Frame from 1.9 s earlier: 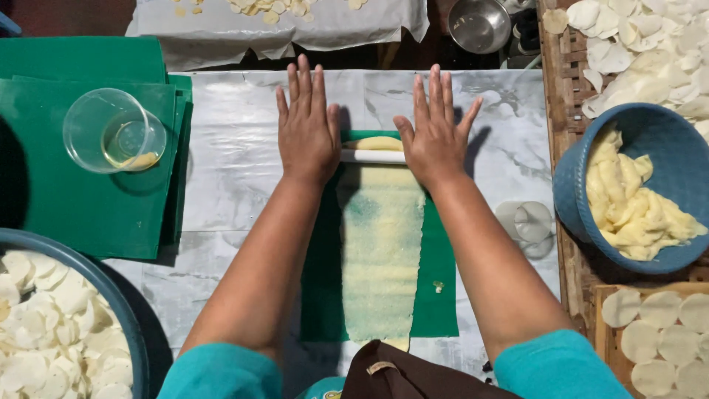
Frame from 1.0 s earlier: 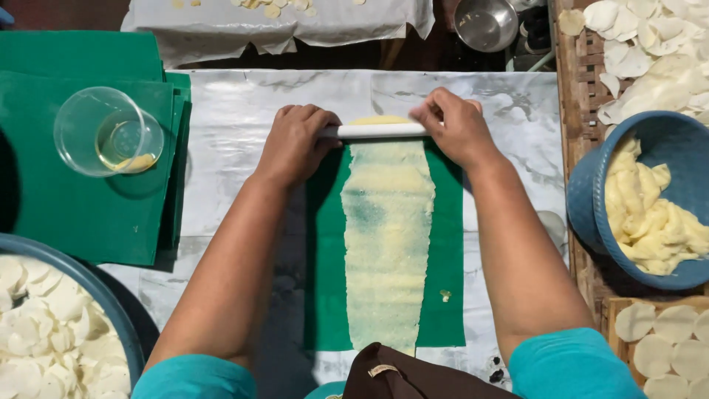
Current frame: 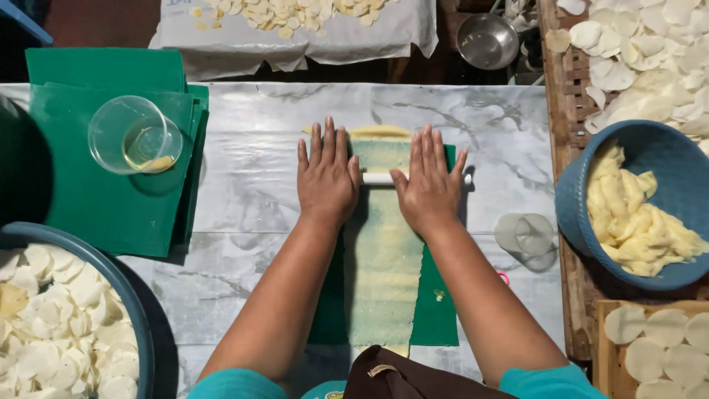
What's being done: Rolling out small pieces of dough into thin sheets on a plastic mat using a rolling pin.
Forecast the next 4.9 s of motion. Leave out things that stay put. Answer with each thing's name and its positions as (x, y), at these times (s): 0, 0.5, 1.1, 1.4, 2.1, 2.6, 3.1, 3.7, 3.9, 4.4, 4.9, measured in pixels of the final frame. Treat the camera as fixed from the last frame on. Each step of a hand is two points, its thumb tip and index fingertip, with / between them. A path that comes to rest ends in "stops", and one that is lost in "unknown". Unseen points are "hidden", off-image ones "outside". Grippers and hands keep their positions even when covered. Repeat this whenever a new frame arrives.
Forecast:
white rolling pin: (390, 178) (383, 137) (392, 123) (393, 234) (396, 284) (384, 314) (382, 328) (382, 322) (382, 326) (387, 332) (363, 274)
strip of yellow dough: (379, 131) (379, 131) (379, 131) (379, 131) (379, 131) (379, 131) (373, 148) (426, 86) (372, 173) (345, 210) (345, 210)
left hand: (358, 157)/(342, 129) (346, 111)/(337, 77) (347, 123)/(341, 114) (354, 233)/(351, 220) (355, 295)/(357, 268) (338, 326)/(341, 309) (332, 332)/(335, 317) (336, 326)/(335, 310) (337, 329)/(335, 313) (338, 334)/(340, 322) (315, 268)/(317, 260)
right hand: (390, 171)/(416, 136) (406, 121)/(428, 86) (426, 140)/(427, 113) (436, 250)/(428, 223) (418, 297)/(426, 265) (412, 265)/(403, 255) (370, 158)/(366, 141) (421, 81)/(427, 83) (374, 182)/(371, 174) (351, 245)/(354, 243) (385, 284)/(375, 264)

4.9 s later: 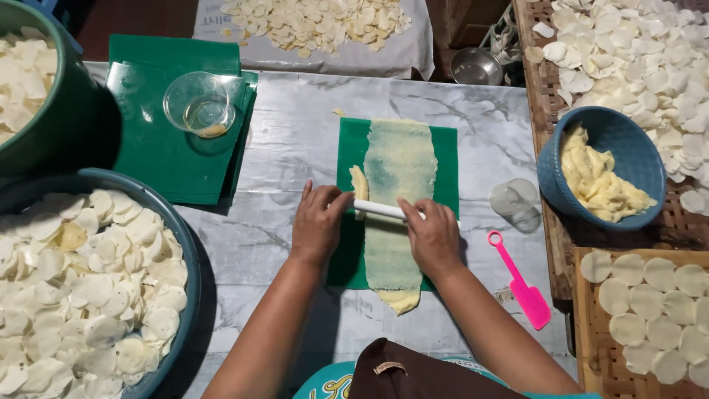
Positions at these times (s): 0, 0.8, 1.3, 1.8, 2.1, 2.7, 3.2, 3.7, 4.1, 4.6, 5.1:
white rolling pin: (390, 211) (374, 197) (379, 216) (381, 253) (384, 220) (378, 171) (379, 185) (384, 159) (384, 136) stops
left hand: (347, 205)/(351, 196) (344, 196)/(333, 170) (344, 189)/(330, 164) (331, 254)/(339, 246) (349, 228)/(338, 199) (354, 127)/(342, 103) (358, 182)/(349, 146) (352, 156)/(346, 132) (356, 101)/(346, 81) (360, 123)/(347, 97) (369, 123)/(368, 119)
right hand: (407, 224)/(400, 202) (384, 194)/(393, 164) (394, 195)/(399, 169) (415, 260)/(405, 248) (385, 243)/(408, 207) (395, 140)/(415, 118) (388, 197)/(387, 174) (393, 172)/(401, 141) (392, 106)/(407, 89) (393, 134)/(413, 104) (390, 129)/(406, 101)

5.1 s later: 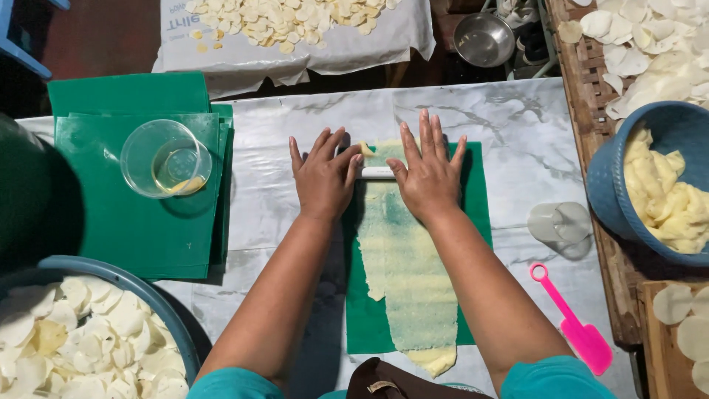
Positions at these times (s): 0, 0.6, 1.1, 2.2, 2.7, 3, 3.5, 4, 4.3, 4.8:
white rolling pin: (380, 172) (384, 170) (382, 146) (378, 184) (378, 221) (378, 245) (389, 274) (392, 302) (395, 314) (333, 271)
small scrap of yellow dough: (434, 360) (434, 360) (434, 360) (434, 360) (434, 360) (434, 360) (434, 360) (434, 360) (420, 358) (414, 382)
left hand: (361, 156)/(360, 149) (350, 136)/(340, 125) (342, 132)/(330, 106) (335, 166)/(317, 137) (337, 190)/(313, 157) (340, 249)/(324, 215) (347, 244)/(339, 223) (360, 306)/(346, 272) (345, 331)/(350, 316) (297, 315)/(293, 303)
right hand: (386, 162)/(403, 126) (385, 177)/(397, 139) (393, 159)/(396, 126) (405, 161)/(424, 127) (408, 186)/(427, 151) (407, 248)/(411, 214) (432, 246)/(439, 219) (425, 305)/(423, 275) (440, 360)/(434, 347) (427, 381)/(425, 379)

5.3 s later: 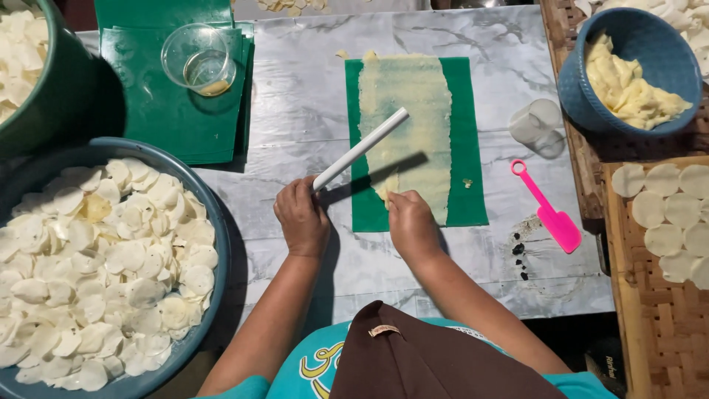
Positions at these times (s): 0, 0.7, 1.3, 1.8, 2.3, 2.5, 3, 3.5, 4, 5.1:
white rolling pin: (351, 156) (394, 195) (386, 188) (385, 202) (380, 188) (382, 209) (389, 225) (383, 167) (388, 149) (392, 68)
left hand: (317, 197)/(315, 180) (353, 204)/(357, 194) (356, 183)/(352, 155) (358, 185)/(345, 155) (351, 148)/(333, 118) (357, 193)/(343, 163) (345, 226)/(356, 208) (359, 125)/(338, 99) (355, 140)/(335, 113) (353, 2)/outside
right hand: (392, 206)/(388, 198) (412, 216)/(418, 179) (400, 187)/(416, 154) (400, 183)/(407, 153) (393, 155)/(404, 126) (398, 199)/(400, 169) (418, 239)/(412, 215) (390, 134)/(403, 105) (403, 146)/(429, 113) (409, 6)/outside

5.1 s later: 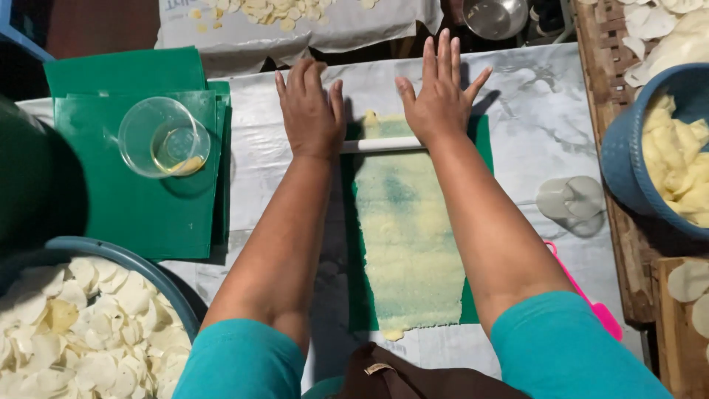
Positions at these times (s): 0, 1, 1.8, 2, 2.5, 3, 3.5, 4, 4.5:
white rolling pin: (381, 144) (310, 231) (307, 242) (307, 241) (301, 238) (299, 232) (309, 223) (394, 211) (427, 225)
elongated lump of yellow dough: hidden hidden hidden hidden (665, 166) outside (459, 232) stops
left hand: (334, 82)/(326, 70) (311, 263)/(311, 261) (309, 266)/(301, 259) (309, 267)/(302, 258) (306, 264)/(299, 255) (305, 260)/(298, 254) (313, 250)/(308, 241) (390, 251)/(378, 232) (419, 255)/(410, 234)
right hand: (399, 76)/(429, 37) (541, 241)/(548, 244) (607, 142)/(603, 127) (615, 147)/(614, 133) (657, 185)/(654, 165) outside (462, 256)/(461, 237) (483, 247)/(479, 240) (518, 308)/(523, 306)

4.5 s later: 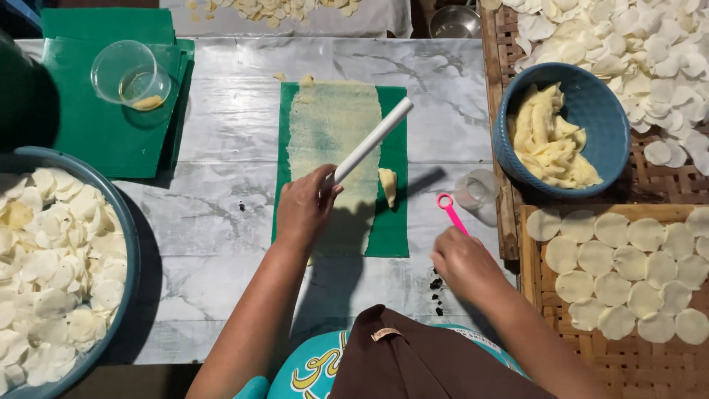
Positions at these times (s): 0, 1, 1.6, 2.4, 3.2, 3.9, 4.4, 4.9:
white rolling pin: (350, 161) (369, 181) (363, 180) (361, 185) (365, 193) (367, 201) (362, 213) (350, 252)
left hand: (341, 189)/(334, 167) (356, 193)/(355, 164) (352, 186)/(358, 171) (361, 188)/(361, 156) (361, 183)/(352, 159) (354, 179)/(342, 152) (347, 191)/(338, 158) (320, 250)/(331, 239)
right hand: (434, 256)/(440, 256) (411, 170)/(429, 136) (422, 188)/(408, 168) (396, 193)/(416, 163) (392, 189)/(408, 166) (390, 192)/(406, 161) (394, 198)/(408, 171) (401, 270)/(391, 249)

